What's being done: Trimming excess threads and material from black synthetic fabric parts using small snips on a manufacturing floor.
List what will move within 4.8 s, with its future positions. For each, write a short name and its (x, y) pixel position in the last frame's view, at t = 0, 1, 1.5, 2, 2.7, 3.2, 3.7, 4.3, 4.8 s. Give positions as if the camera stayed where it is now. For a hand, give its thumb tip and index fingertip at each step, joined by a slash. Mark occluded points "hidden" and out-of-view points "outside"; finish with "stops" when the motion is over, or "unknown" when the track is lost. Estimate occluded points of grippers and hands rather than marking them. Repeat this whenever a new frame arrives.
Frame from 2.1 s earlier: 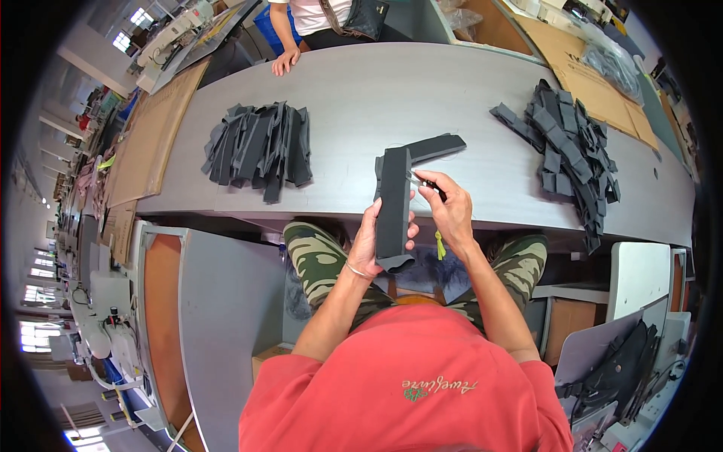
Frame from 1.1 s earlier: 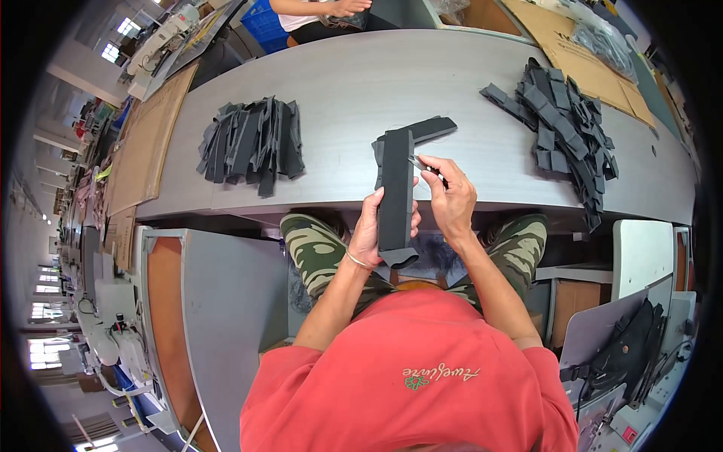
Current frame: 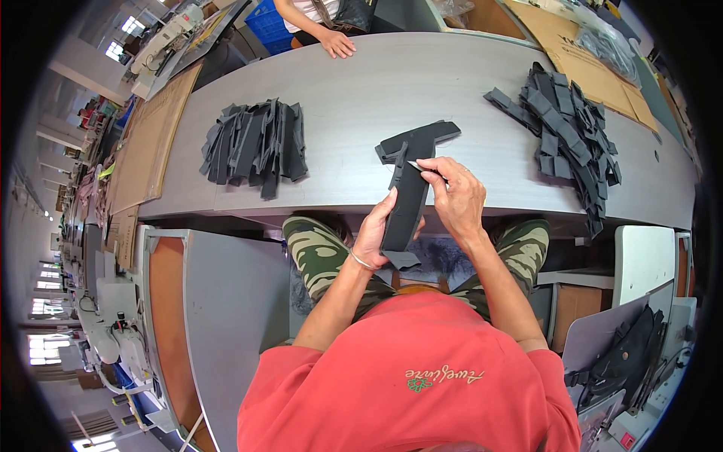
black and gray fabric strip: (408, 197) (408, 202) (403, 205) (397, 220) (396, 229) (400, 189) (409, 189) (408, 182) (405, 182)
small black snips with yellow cord: (427, 172) (449, 153) (448, 158) (451, 171) (464, 182) (446, 209) (418, 212) (424, 209) (458, 200)
left hand: (388, 187)/(413, 203) (390, 204)/(405, 208) (384, 201)/(406, 212) (370, 211)/(394, 227) (371, 218)/(390, 235) (378, 181)/(408, 193) (393, 183)/(406, 180) (394, 179)/(404, 166) (386, 171)/(409, 176)
right hand: (427, 171)/(424, 162) (443, 152)/(438, 144) (442, 160)/(439, 147) (450, 174)/(441, 161) (462, 187)/(450, 174) (441, 214)/(436, 196) (423, 217)/(417, 205) (424, 213)/(422, 202) (451, 204)/(452, 185)

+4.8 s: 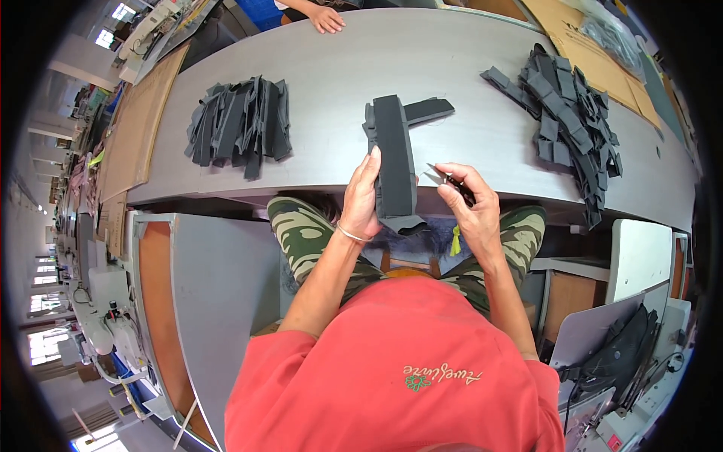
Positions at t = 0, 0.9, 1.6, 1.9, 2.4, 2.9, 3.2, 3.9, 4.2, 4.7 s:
black and gray fabric strip: (393, 160) (396, 164) (409, 162) (416, 170) (439, 157) (438, 157) (428, 146) (426, 152) (429, 156) (451, 192)
small black snips with yellow cord: (450, 182) (441, 186) (448, 181) (444, 194) (469, 171) (464, 171) (465, 174) (449, 187) (461, 189) (501, 159)
left hand: (372, 149)/(398, 155) (367, 145)/(410, 164) (391, 156)/(416, 156) (405, 176)/(429, 176) (436, 229)/(443, 171) (431, 206)/(442, 169) (422, 175)/(435, 162) (420, 177)/(434, 172) (431, 180)/(435, 174) (434, 211)/(440, 196)
right hand: (442, 186)/(443, 166) (437, 192)/(436, 175) (425, 199)/(437, 163) (423, 208)/(429, 178) (450, 174)/(447, 161) (446, 167)/(444, 154) (449, 177)/(452, 152) (443, 198)/(442, 174) (445, 189)/(447, 163) (478, 154)/(472, 157)

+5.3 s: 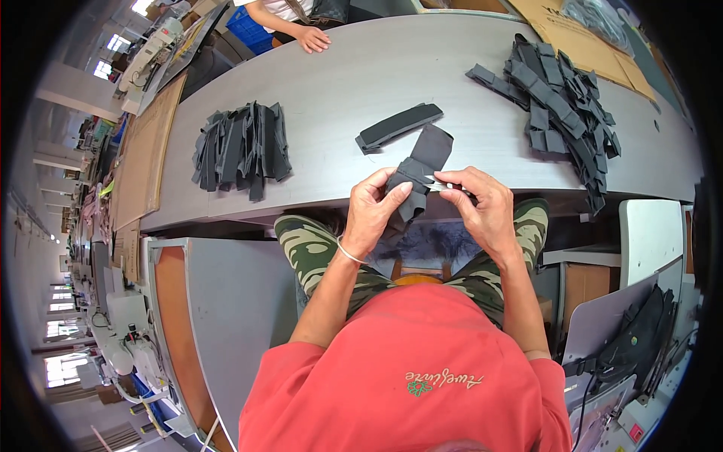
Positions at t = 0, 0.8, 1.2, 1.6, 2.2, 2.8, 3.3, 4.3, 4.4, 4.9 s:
small black snips with yellow cord: (447, 186) (440, 197) (442, 193) (437, 191) (445, 182) (439, 186) (442, 187) (433, 193) (427, 194) (423, 194)
left hand: (409, 186)/(410, 174) (410, 194)/(411, 183) (416, 200)/(412, 190) (416, 201)/(411, 186) (418, 206)/(417, 194) (401, 192)/(394, 189) (399, 197)/(392, 193) (399, 211)/(398, 206) (405, 215)/(403, 210) (409, 220)/(410, 214)
right hand: (444, 192)/(442, 176) (449, 200)/(443, 188) (441, 197)/(439, 182) (435, 194)/(436, 180) (432, 185)/(431, 187) (437, 191)/(434, 177) (440, 191)/(439, 180) (430, 196)/(431, 188) (425, 196)/(427, 188) (424, 196)/(424, 188)

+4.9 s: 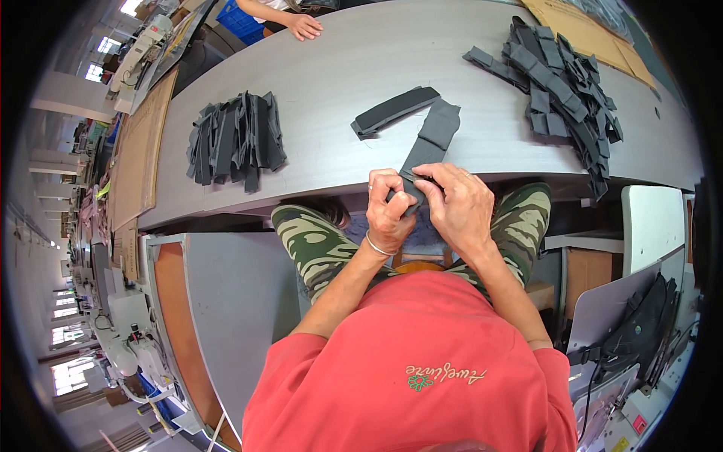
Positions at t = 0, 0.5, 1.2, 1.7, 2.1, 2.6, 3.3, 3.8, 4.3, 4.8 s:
black and gray fabric strip: (427, 153) (394, 154) (413, 161) (415, 155) (414, 158) (424, 157) (418, 158) (425, 160) (428, 169) (434, 209)
small black snips with yellow cord: (421, 180) (446, 171) (439, 178) (421, 182) (440, 176) (439, 192) (466, 182) (457, 193) (470, 190) (489, 159)
left hand: (408, 207)/(409, 201) (388, 169)/(376, 151) (405, 181)/(398, 158) (409, 183)/(405, 161) (398, 179)/(395, 164) (420, 183)/(424, 174) (416, 174)/(414, 164) (414, 172)/(416, 163) (417, 171)/(420, 166) (441, 169)/(449, 143)
right hand: (423, 182)/(422, 174) (430, 177)/(435, 154) (428, 185)/(430, 164) (426, 187)/(422, 173) (432, 187)/(433, 165) (442, 195)/(438, 186) (459, 187)/(461, 167) (458, 199)/(455, 187) (460, 195)/(461, 180) (464, 160)/(458, 165)

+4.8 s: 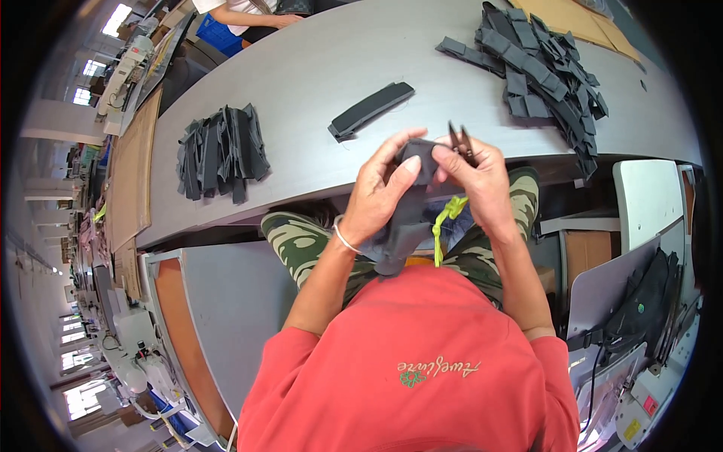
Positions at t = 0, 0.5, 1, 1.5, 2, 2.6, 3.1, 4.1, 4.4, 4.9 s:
black and gray fabric strip: (410, 203) (400, 210) (402, 204) (406, 185) (415, 172) (414, 152) (405, 148) (381, 152) (382, 153) (370, 149)
small black snips with yellow cord: (462, 147) (453, 153) (447, 143) (463, 147) (459, 151) (437, 207) (439, 184) (440, 180) (431, 187) (449, 165)
left hand: (411, 163)/(420, 135) (387, 161)/(400, 141) (381, 155)/(409, 156) (384, 165)/(390, 141) (403, 182)/(416, 145) (392, 178)/(399, 150) (396, 178)/(371, 136) (404, 172)/(396, 149) (405, 176)/(393, 155) (401, 169)/(379, 144)
right hand: (435, 151)/(431, 157) (431, 180)/(436, 137) (431, 146)/(429, 142) (451, 153)/(449, 164) (436, 186)/(430, 146) (429, 217)/(417, 210) (415, 185)/(420, 163) (429, 183)/(425, 173) (430, 185)/(423, 175) (429, 165)/(431, 146)

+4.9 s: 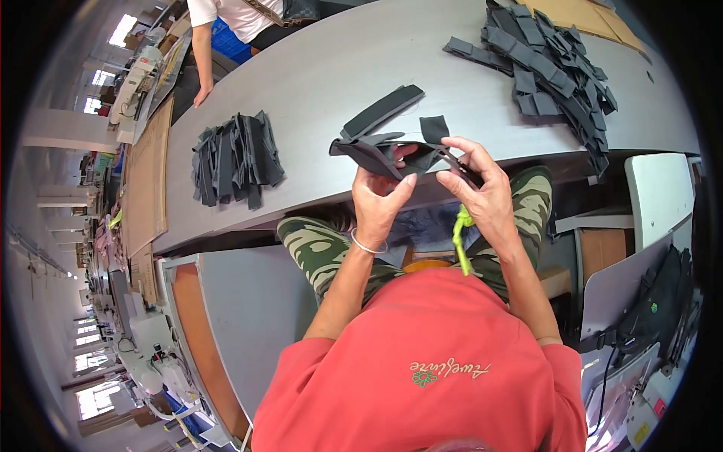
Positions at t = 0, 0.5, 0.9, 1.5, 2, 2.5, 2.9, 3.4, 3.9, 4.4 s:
black and gray fabric strip: (384, 156) (391, 160) (385, 161) (381, 164) (381, 165) (378, 167) (384, 165) (392, 162) (418, 196) (413, 200)
small black snips with yellow cord: (462, 171) (442, 174) (434, 168) (414, 173) (416, 174) (411, 177) (415, 178) (451, 172) (435, 151) (458, 150)
left hand: (415, 176)/(393, 151) (418, 183)/(396, 163) (414, 182)/(392, 165) (415, 193)/(393, 168) (412, 190)/(390, 163) (410, 195)/(387, 167) (414, 193)/(394, 164) (388, 163)/(378, 144) (419, 183)/(405, 144) (414, 188)/(411, 152)
right hand: (442, 171)/(444, 153) (448, 180)/(449, 170) (437, 176)/(438, 164) (428, 181)/(420, 169) (430, 182)/(424, 171) (426, 185)/(421, 174) (427, 183)/(422, 175) (455, 177)/(445, 165) (443, 158)/(437, 143) (452, 154)/(448, 140)

